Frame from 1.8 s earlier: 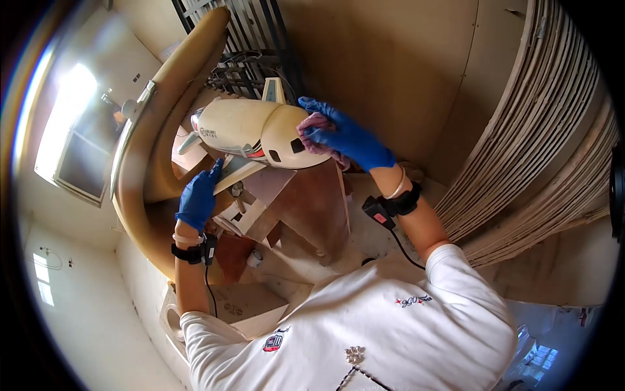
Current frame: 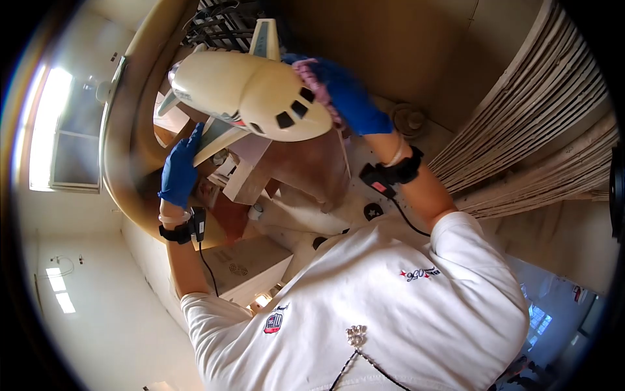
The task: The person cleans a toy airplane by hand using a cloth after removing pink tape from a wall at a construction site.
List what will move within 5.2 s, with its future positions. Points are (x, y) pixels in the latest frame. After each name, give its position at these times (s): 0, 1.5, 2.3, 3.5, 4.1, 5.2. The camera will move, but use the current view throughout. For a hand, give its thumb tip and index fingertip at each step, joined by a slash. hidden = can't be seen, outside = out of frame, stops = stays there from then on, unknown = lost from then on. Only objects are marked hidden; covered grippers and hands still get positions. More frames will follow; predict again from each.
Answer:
cream toy airplane: (244, 93) (246, 106) (251, 105) (270, 65) (266, 110) (268, 113)
pink cloth: (314, 84) (331, 109) (179, 87) hidden (216, 76) (217, 90)
left hand: (189, 153)/(203, 122) (203, 160)/(204, 127) (204, 162)/(205, 128) (213, 160)/(211, 133) (211, 172)/(209, 157) (210, 157)/(214, 122)
right hand: (315, 66)/(299, 63) (325, 113)/(312, 58) (175, 98)/(162, 96) (196, 108)/(191, 87) (203, 144)/(194, 125) (213, 99)/(195, 60)

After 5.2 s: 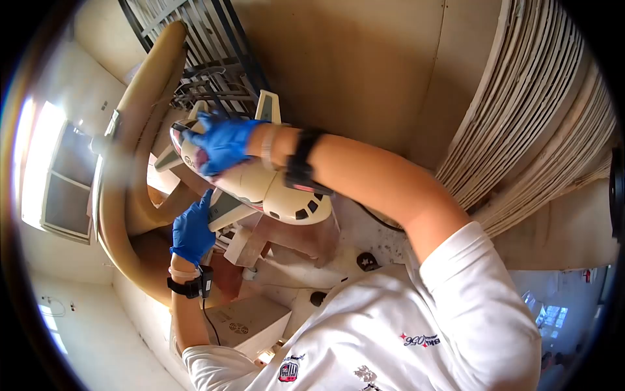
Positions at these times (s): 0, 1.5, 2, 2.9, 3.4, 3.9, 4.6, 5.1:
cream toy airplane: (252, 179) (230, 168) (233, 168) (231, 170) (232, 169) (234, 173) (222, 161) (211, 154)
pink cloth: (203, 159) (243, 95) (245, 128) (261, 111) (253, 122) (293, 141) (406, 202) (206, 236)
left hand: (201, 222)/(203, 189) (205, 224)/(198, 190) (201, 224)/(199, 190) (200, 226)/(200, 191) (202, 223)/(201, 190) (206, 227)/(202, 194) (202, 221)/(195, 183) (207, 237)/(191, 201)
right hand: (201, 168)/(181, 129) (238, 98)/(243, 102) (246, 130)/(230, 115) (258, 111)/(248, 97) (254, 118)/(239, 108) (256, 128)/(255, 127) (417, 162)/(421, 148) (207, 218)/(198, 196)

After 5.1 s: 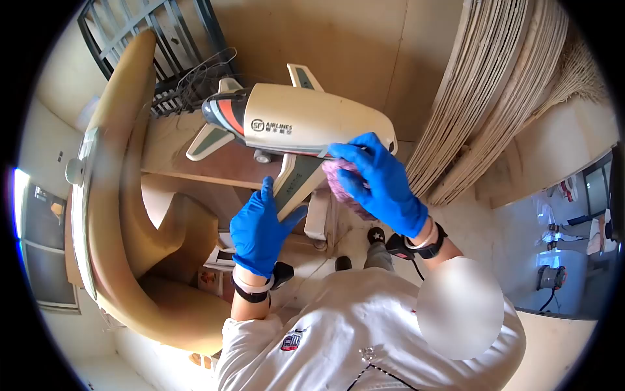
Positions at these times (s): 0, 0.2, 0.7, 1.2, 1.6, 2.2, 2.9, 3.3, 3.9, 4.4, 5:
pink cloth: (342, 183) (299, 162) (291, 174) (301, 174) (309, 175) (320, 175) hidden hidden (290, 166) (376, 166) (360, 170)
left hand: (302, 206)/(272, 175) (298, 206)/(273, 188) (298, 208)/(273, 197) (298, 211)/(274, 198) (292, 211)/(272, 197) (295, 213)/(273, 196) (291, 216)/(271, 196) (294, 211)/(274, 199) (310, 206)/(282, 166) stops
right hand: (337, 166)/(332, 143) (306, 167)/(298, 148) (308, 181)/(283, 167) (296, 205)/(273, 193) (293, 211)/(284, 193) (326, 188)/(315, 168) (299, 223)/(281, 205) (293, 170)/(288, 156) (296, 163)/(312, 159) (382, 175)/(380, 156) (362, 179)/(358, 169)

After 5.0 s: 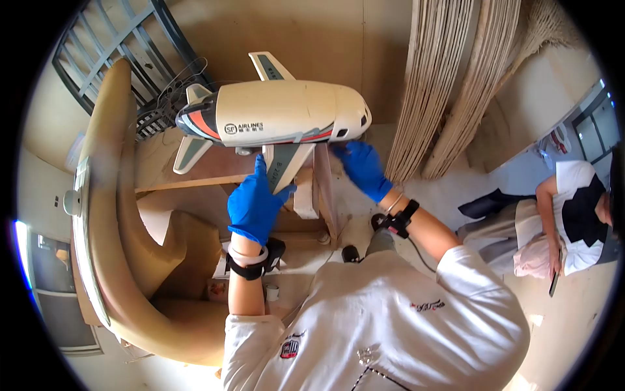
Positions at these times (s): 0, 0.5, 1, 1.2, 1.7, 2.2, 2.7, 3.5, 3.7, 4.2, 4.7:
cream toy airplane: (276, 112) (281, 113) (280, 112) (278, 112) (258, 113) (257, 116) (278, 105) (255, 113) (256, 113) (258, 117) (264, 118)
pink cloth: (337, 149) (349, 118) (359, 153) (374, 150) (281, 113) (233, 137) (207, 122) (229, 96) (234, 91) (221, 82) (237, 120)
right hand: (341, 156)/(335, 147) (348, 126)/(349, 119) (367, 159)/(355, 148) (378, 157)/(373, 136) (299, 127)/(284, 93) (244, 148)/(222, 138) (215, 129)/(204, 87) (206, 97)/(205, 81) (213, 83)/(214, 84) (211, 93)/(216, 77) (252, 125)/(224, 103)

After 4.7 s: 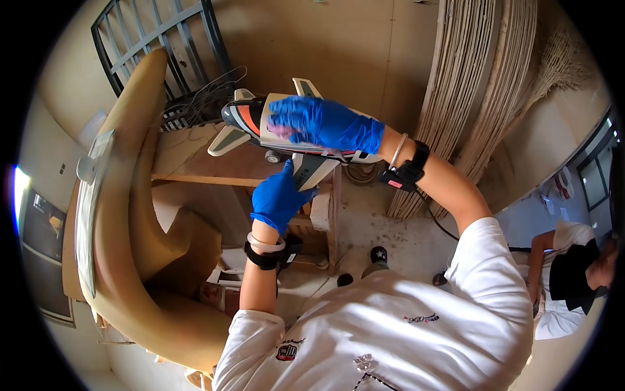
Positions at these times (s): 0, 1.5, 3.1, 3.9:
pink cloth: (280, 127) (245, 106) (263, 101) (214, 134)
left hand: (316, 189)/(291, 160) (247, 145)/(238, 114) (254, 114)/(265, 83) (225, 109)/(228, 119)
right hand: (293, 134)/(272, 110) (295, 125)/(306, 93) stops

